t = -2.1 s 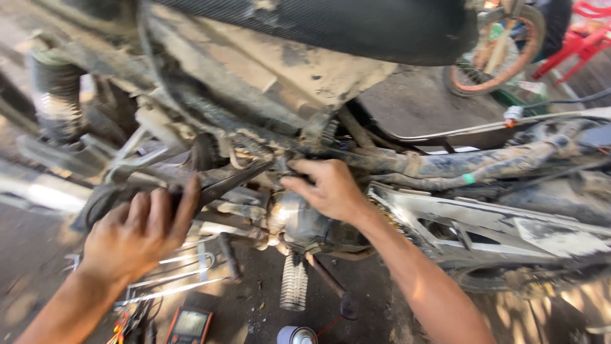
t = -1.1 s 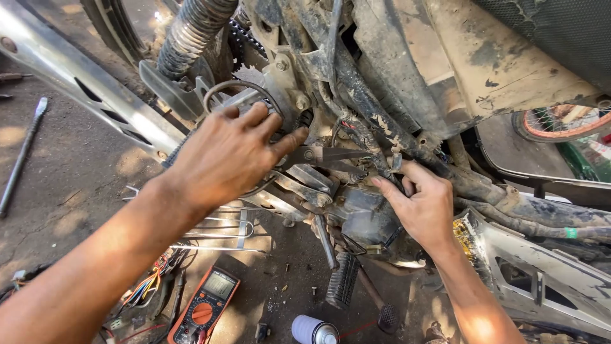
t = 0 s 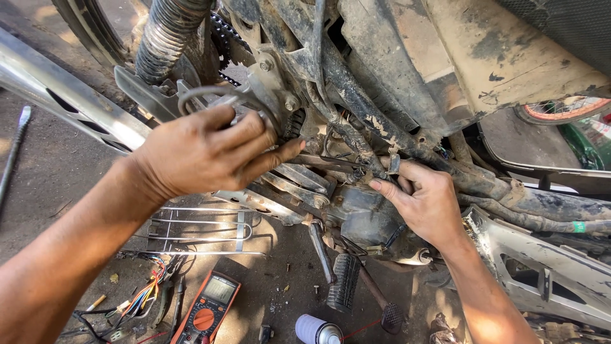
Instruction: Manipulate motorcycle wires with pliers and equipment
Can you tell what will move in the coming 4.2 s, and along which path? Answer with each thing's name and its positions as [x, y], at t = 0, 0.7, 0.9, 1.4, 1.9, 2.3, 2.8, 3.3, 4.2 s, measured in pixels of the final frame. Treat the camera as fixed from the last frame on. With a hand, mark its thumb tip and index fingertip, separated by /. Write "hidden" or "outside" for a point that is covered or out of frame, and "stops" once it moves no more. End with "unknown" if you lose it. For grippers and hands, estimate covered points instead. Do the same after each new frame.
black metal scissors: [291, 158] [280, 273] [278, 287] [277, 281] stops
motorcycle wire bundle with connector: [368, 170] [372, 164] [370, 165] [367, 167] [370, 160] [364, 160] [364, 160] [358, 160] [366, 157]
left hand: [260, 136]/[304, 141] [247, 334]/[249, 312] [268, 298]/[269, 291] [301, 190]/[312, 175] [354, 165]/[353, 162] [354, 162]/[358, 158] [352, 164]/[354, 161] [351, 162]/[347, 159] [358, 166]/[355, 159]
right hand: [374, 183]/[412, 198] [360, 161]/[374, 173] [365, 167]/[376, 165] [363, 176]/[376, 166] [372, 170]/[386, 170] [369, 176]/[378, 176] [365, 164]/[363, 190] [363, 167]/[361, 192] [369, 172]/[355, 196]

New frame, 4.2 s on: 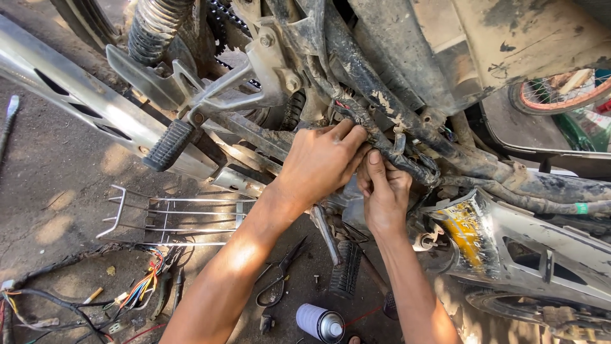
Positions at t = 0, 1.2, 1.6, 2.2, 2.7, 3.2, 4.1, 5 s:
left hand: [362, 149]/[359, 141] [356, 136]/[372, 124] [349, 133]/[357, 128] [353, 147]/[351, 136] [368, 153]/[374, 152] [380, 148]/[360, 152] [358, 167]/[351, 161] [363, 148]/[358, 149]
right hand: [373, 155]/[359, 180] [377, 147]/[375, 171] [377, 159]/[382, 174] [369, 168]/[370, 161] [371, 165]/[372, 155] [373, 160]/[370, 148] [375, 161]/[373, 166] [370, 159]/[369, 145]

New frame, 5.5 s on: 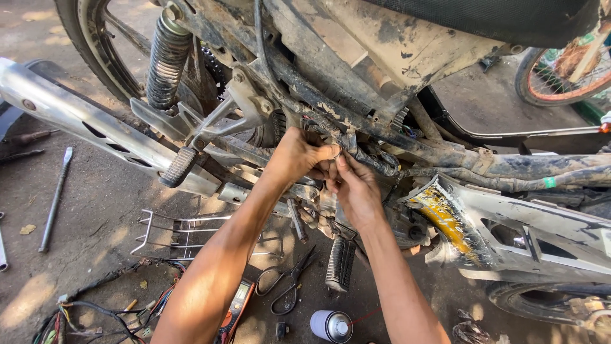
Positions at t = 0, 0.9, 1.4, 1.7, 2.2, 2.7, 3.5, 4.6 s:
left hand: [347, 148]/[331, 150] [331, 161]/[327, 161] [335, 150]/[334, 163] [343, 151]/[334, 154] [336, 150]/[336, 155] [321, 158]/[318, 159] [337, 156]/[338, 171] [341, 155]/[335, 161]
right hand: [341, 160]/[334, 151] [336, 173]/[332, 176] [341, 163]/[340, 151] [341, 162]/[339, 150] [339, 155]/[334, 157] [342, 165]/[342, 174] [339, 168]/[336, 158] [342, 155]/[336, 168]

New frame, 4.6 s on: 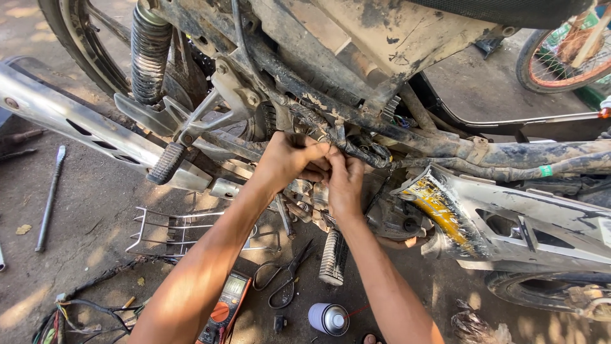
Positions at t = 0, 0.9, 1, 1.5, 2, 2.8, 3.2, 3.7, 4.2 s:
scrap of black tape: hidden hidden hidden hidden [312, 145] [260, 158] [238, 267] hidden hidden
left hand: [332, 147]/[326, 154] [313, 155]/[308, 155] [309, 155]/[305, 158] [323, 164]/[322, 153] [317, 144]/[321, 144] [256, 155]/[255, 149] [248, 267]/[255, 258] outside outside
right hand: [334, 147]/[329, 161] [328, 152]/[321, 152] [328, 156]/[319, 162] [332, 175]/[323, 186] [320, 159]/[322, 148] [323, 163]/[322, 151] [324, 155]/[321, 175] [329, 163]/[327, 173] [344, 185]/[347, 203]

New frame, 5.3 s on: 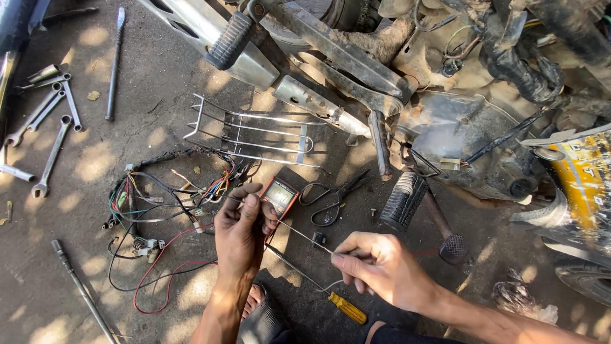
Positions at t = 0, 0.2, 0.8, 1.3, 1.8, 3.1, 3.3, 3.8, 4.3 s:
thin loose wire: [310, 240] [331, 278] [321, 221] [282, 257] [287, 260] hidden hidden hidden hidden
motorcycle wire bundle with connector: [456, 55] [456, 55] [456, 55] [456, 55] hidden [443, 41] stops
left hand: [254, 199]/[258, 189] [207, 190]/[217, 187] [257, 199]/[264, 196] [208, 179]/[230, 173] [314, 244]/[330, 241] [432, 31]/[425, 40] [434, 31]/[427, 37] [433, 48]/[440, 43] [431, 52]/[439, 44]
right hand: [334, 262]/[335, 268] [339, 257]/[333, 243] [330, 268]/[329, 219] [345, 260]/[355, 268] [365, 231]/[374, 188] [438, 67]/[433, 65] [447, 65]/[445, 59] [445, 64]/[440, 54] [449, 61]/[455, 39]

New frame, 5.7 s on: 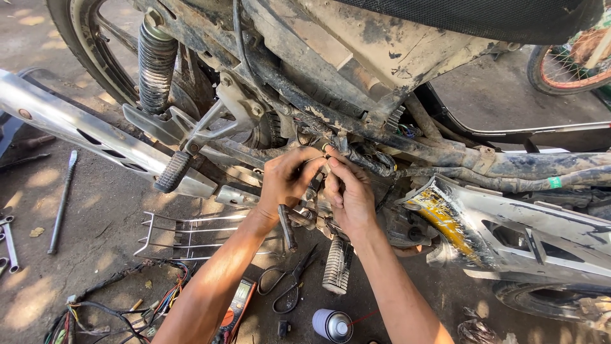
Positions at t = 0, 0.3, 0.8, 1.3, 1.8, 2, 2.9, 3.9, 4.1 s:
left hand: [324, 161]/[322, 156] [320, 161]/[314, 153] [313, 168]/[320, 160] [322, 166]/[329, 159] [324, 164]/[332, 161] [332, 157]/[335, 159] [320, 157]/[330, 150] [326, 161]/[331, 161] [325, 165]/[330, 160]
right hand: [333, 162]/[330, 147] [327, 160]/[327, 148] [327, 161]/[327, 173] [336, 169]/[329, 165] [344, 157]/[331, 176] [337, 160]/[330, 160] [326, 172]/[343, 160] [330, 163]/[329, 156] [329, 169]/[327, 164]

